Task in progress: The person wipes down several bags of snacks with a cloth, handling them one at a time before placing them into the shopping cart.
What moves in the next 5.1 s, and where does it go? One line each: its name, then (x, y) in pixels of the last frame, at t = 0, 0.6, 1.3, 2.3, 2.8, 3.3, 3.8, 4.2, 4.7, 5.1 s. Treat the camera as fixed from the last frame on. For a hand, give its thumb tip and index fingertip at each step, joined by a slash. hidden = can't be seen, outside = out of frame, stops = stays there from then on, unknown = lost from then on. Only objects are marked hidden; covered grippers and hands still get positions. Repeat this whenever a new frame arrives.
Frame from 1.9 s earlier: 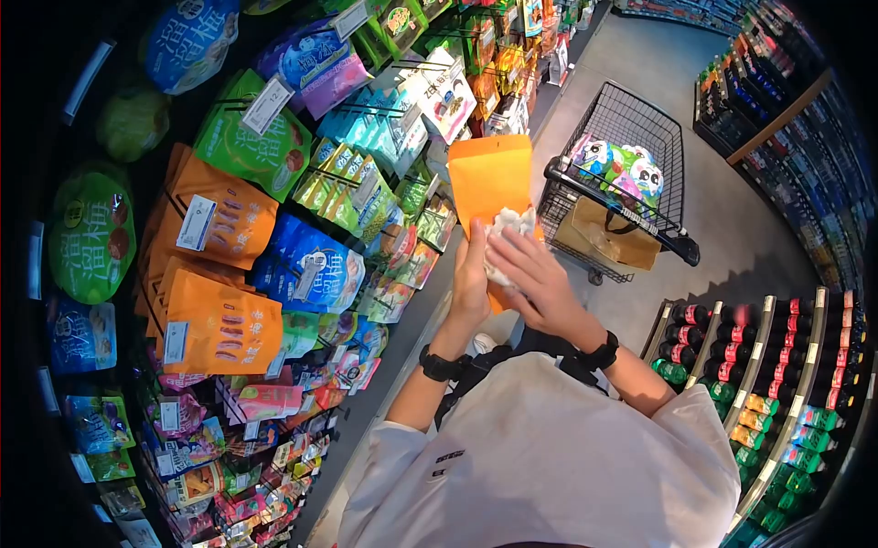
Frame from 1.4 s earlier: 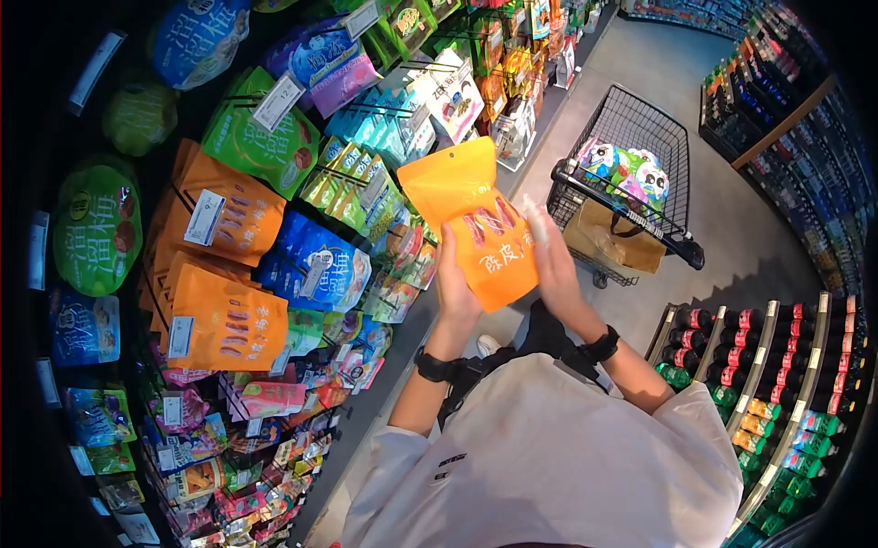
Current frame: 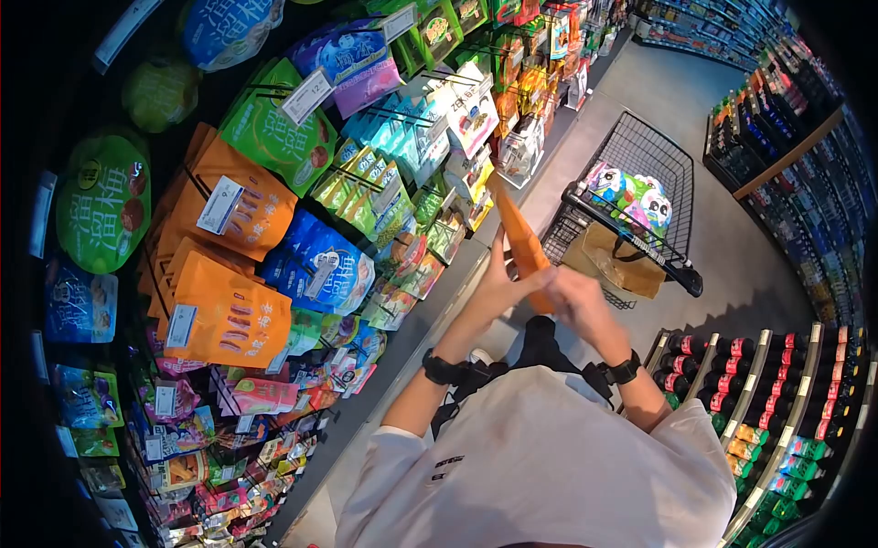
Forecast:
orange snack bag: (523, 244) (530, 245) (547, 284) (517, 220) (675, 153) (620, 172) stops
light green snack bag: (383, 203) (383, 203) (383, 203) (383, 203) (383, 203) (383, 203) (389, 210) (408, 214) (471, 211) (512, 184)
white cloth: (556, 288) (544, 260) (559, 248) (592, 246) (680, 160) (608, 154) (599, 170) (564, 167) (473, 182) (499, 144)
left hand: (546, 271)/(512, 230) (508, 232)/(528, 231) (555, 302)/(564, 276) (487, 206)/(477, 198) (424, 199)/(414, 197) (382, 220)/(359, 228) (388, 218)/(377, 215) (392, 215)/(390, 213) (468, 211)/(463, 201) (501, 194)/(501, 180)
right hand: (551, 298)/(547, 287) (540, 286)/(533, 258) (552, 263)/(547, 222) (573, 243)/(565, 232) (665, 151)/(671, 151) (604, 149)/(602, 147) (600, 160)/(598, 156) (560, 165)/(557, 159) (490, 201)/(469, 171) (511, 174)/(495, 142)

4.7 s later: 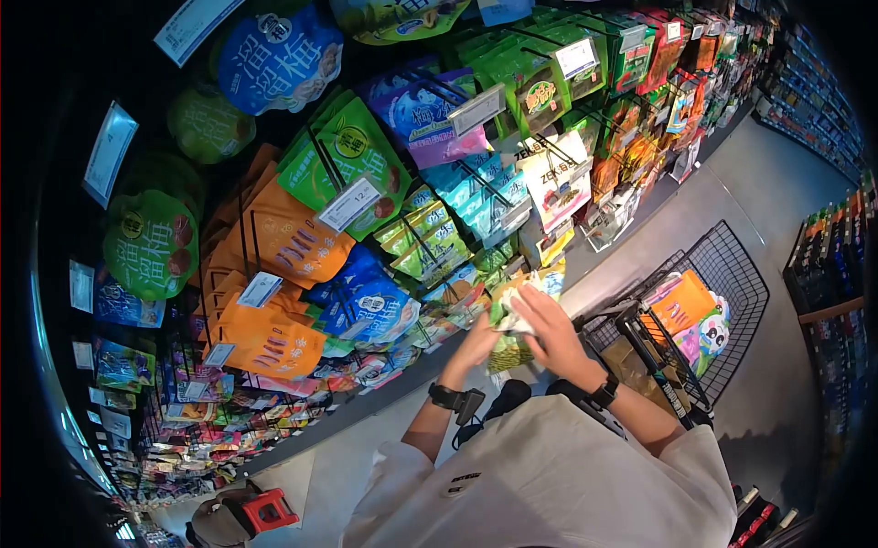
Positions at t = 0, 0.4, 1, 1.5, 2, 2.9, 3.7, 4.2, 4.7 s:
light green snack bag: (519, 312) (567, 300) (587, 312) (594, 281) (587, 287) (617, 312) (593, 271) (580, 262) (610, 275)
white cloth: (519, 310) (556, 289) (624, 284) (640, 281) (628, 315) (680, 292) (589, 316) (636, 297) (673, 304)
left hand: (513, 317)/(514, 301) (550, 313)/(557, 297) (599, 316)/(605, 295) (594, 274)/(597, 257) (587, 265)/(590, 254) (624, 314)/(624, 295) (572, 253)/(600, 260) (552, 243)/(575, 238) (596, 263)/(607, 273)
right hand: (529, 333)/(518, 301) (555, 326)/(551, 289) (630, 308)/(637, 276) (637, 294)/(639, 271) (629, 306)/(611, 304) (677, 289)/(665, 282) (585, 339)/(589, 308) (641, 290)/(624, 280) (661, 303)/(664, 285)

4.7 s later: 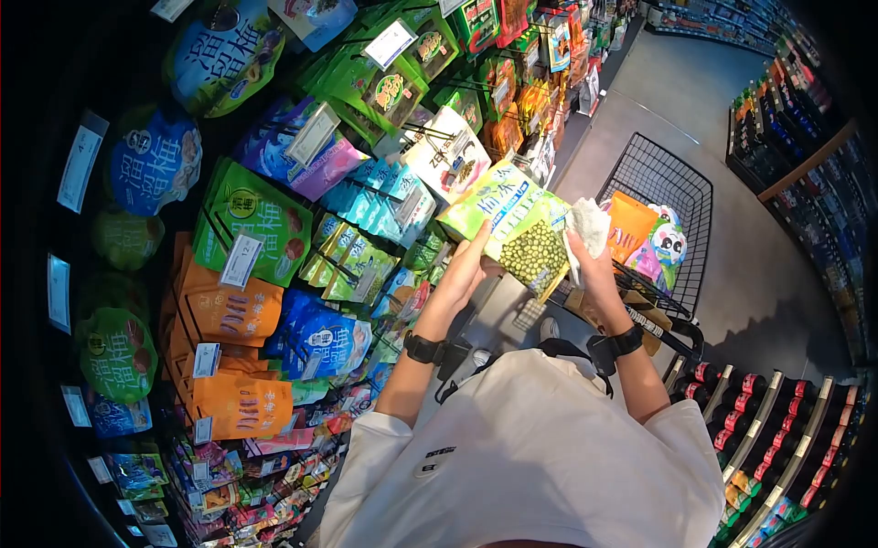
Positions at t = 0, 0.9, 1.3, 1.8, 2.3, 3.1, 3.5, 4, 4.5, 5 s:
light green snack bag: (514, 227) (500, 235) (506, 224) (521, 237) (529, 255) (543, 256) (524, 232) (537, 253) (580, 253) (653, 244)
white cloth: (587, 230) (574, 233) (536, 242) (536, 252) (529, 247) (588, 214) (586, 238) (597, 232) (622, 238) (680, 241)
left hand: (484, 222)/(507, 227) (501, 237)/(513, 228) (493, 221)/(522, 215) (516, 239)/(527, 227) (536, 286)/(537, 255) (529, 292)/(534, 252) (516, 254)/(516, 230) (530, 242)/(526, 223) (495, 236)/(493, 231) (407, 238)/(386, 247)
right hand: (572, 234)/(572, 216) (568, 254)/(565, 229) (524, 268)/(530, 219) (527, 270)/(530, 221) (534, 272)/(525, 224) (589, 214)/(573, 205) (572, 234)/(560, 226) (587, 238)/(565, 236) (607, 238)/(600, 236) (672, 232)/(672, 223)

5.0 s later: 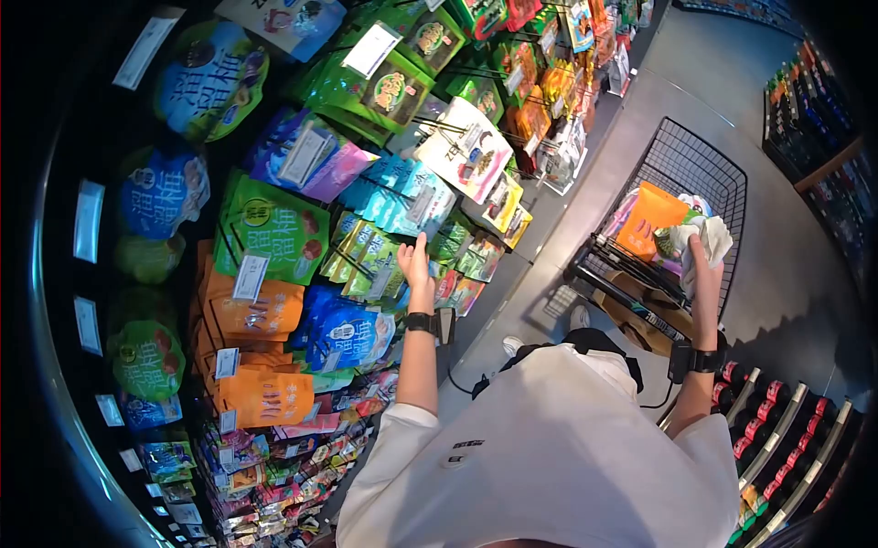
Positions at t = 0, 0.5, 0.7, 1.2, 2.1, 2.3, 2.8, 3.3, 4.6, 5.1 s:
light blue and white snack bag: (423, 201) (424, 202) (426, 215) (475, 257) (547, 259) (542, 244) (513, 222) (494, 213) (533, 228) (510, 211)
white cloth: (705, 247) (692, 271) (675, 258) (580, 224) (558, 218) (532, 238) (511, 272) (534, 243) (532, 300) (525, 270)
left hand: (423, 235)/(405, 243) (432, 223)/(423, 219) (426, 229)/(419, 226) (456, 254)/(468, 249) (531, 248)/(535, 223) (523, 240)/(526, 211) (485, 215)/(509, 210) (459, 204)/(491, 190) (533, 249)/(547, 241) (508, 252)/(526, 225)
right hand: (696, 237)/(698, 225) (690, 265)/(694, 250) (673, 261)/(675, 245) (570, 237)/(573, 221) (566, 247)/(567, 201) (561, 272)/(545, 217) (534, 287)/(507, 242) (547, 262)/(544, 218) (543, 307)/(537, 290) (529, 289)/(530, 238)

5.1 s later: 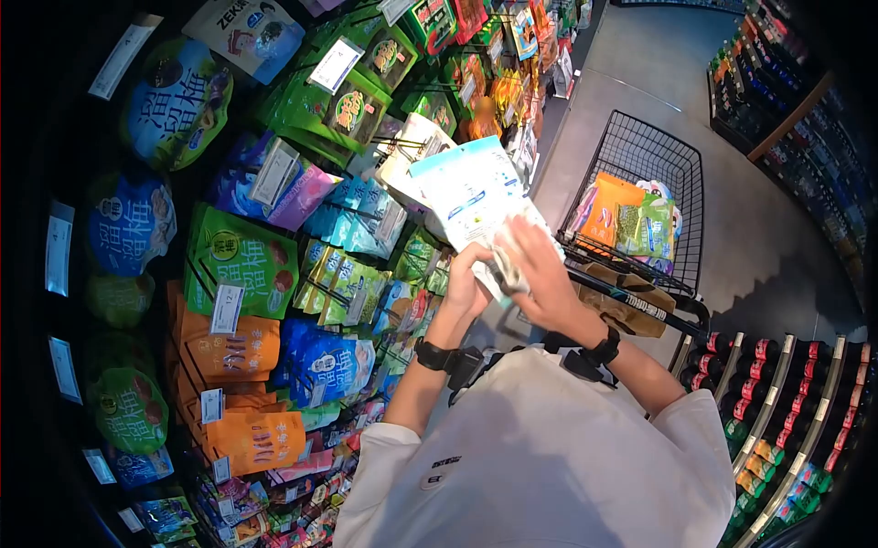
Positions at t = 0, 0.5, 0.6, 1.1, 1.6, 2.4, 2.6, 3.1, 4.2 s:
light blue and white snack bag: (483, 212) (507, 238) (510, 240) (523, 252) (531, 253) (524, 243) (534, 248) (528, 260) (535, 256)
white cloth: (506, 267) (511, 269) (509, 274) (521, 267) (514, 274) (508, 272) (520, 237) (540, 215) (585, 233)
left hand: (485, 254)/(499, 226) (502, 290)/(510, 254) (503, 287)/(508, 251) (518, 292)/(527, 270) (510, 282)/(519, 264) (494, 291)/(510, 263) (521, 311)/(525, 300) (523, 292)/(533, 276) (516, 286)/(527, 263)
right hand: (512, 286)/(507, 234) (522, 272)/(515, 219) (524, 276)/(512, 225) (529, 272)/(534, 208) (531, 296)/(511, 246) (528, 305)/(499, 263) (534, 279)/(517, 221) (549, 236)/(545, 203) (583, 226)/(565, 218)

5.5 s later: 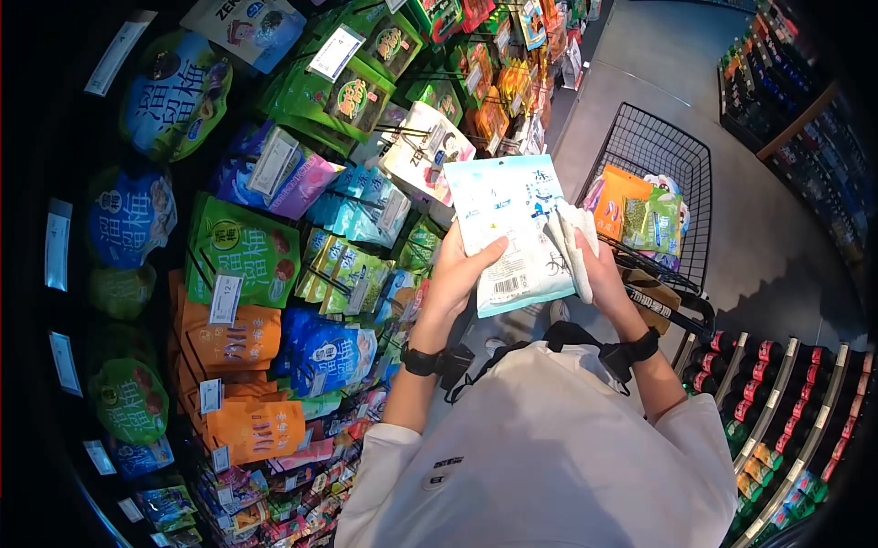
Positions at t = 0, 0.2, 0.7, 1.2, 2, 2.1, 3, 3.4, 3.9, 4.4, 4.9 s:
light blue and white snack bag: (512, 234) (513, 231) (518, 226) (532, 218) (501, 260) (503, 263) (483, 276) (545, 237) (340, 389) (269, 438) hidden
white cloth: (579, 247) (584, 241) (588, 234) (548, 262) (524, 235) (515, 251) (564, 283) (616, 233) (600, 240) (495, 259) (451, 295)
left hand: (503, 241)/(492, 212) (506, 242)/(487, 210) (517, 253)/(493, 218) (526, 254)/(528, 239) (502, 252)/(520, 239) (499, 246)/(516, 234) (475, 239)/(491, 233) (425, 248)/(438, 230) (314, 511)/(316, 486) (277, 535)/(261, 521) (268, 520)/(252, 517)
right hand: (578, 231)/(558, 239) (581, 228)/(563, 233) (584, 229)/(573, 225) (547, 259)/(545, 258) (533, 255)/(529, 221) (514, 279)/(503, 233) (546, 273)/(534, 275) (616, 219)/(606, 215) (593, 227)/(589, 229) (485, 254)/(487, 246) (437, 290)/(440, 281)

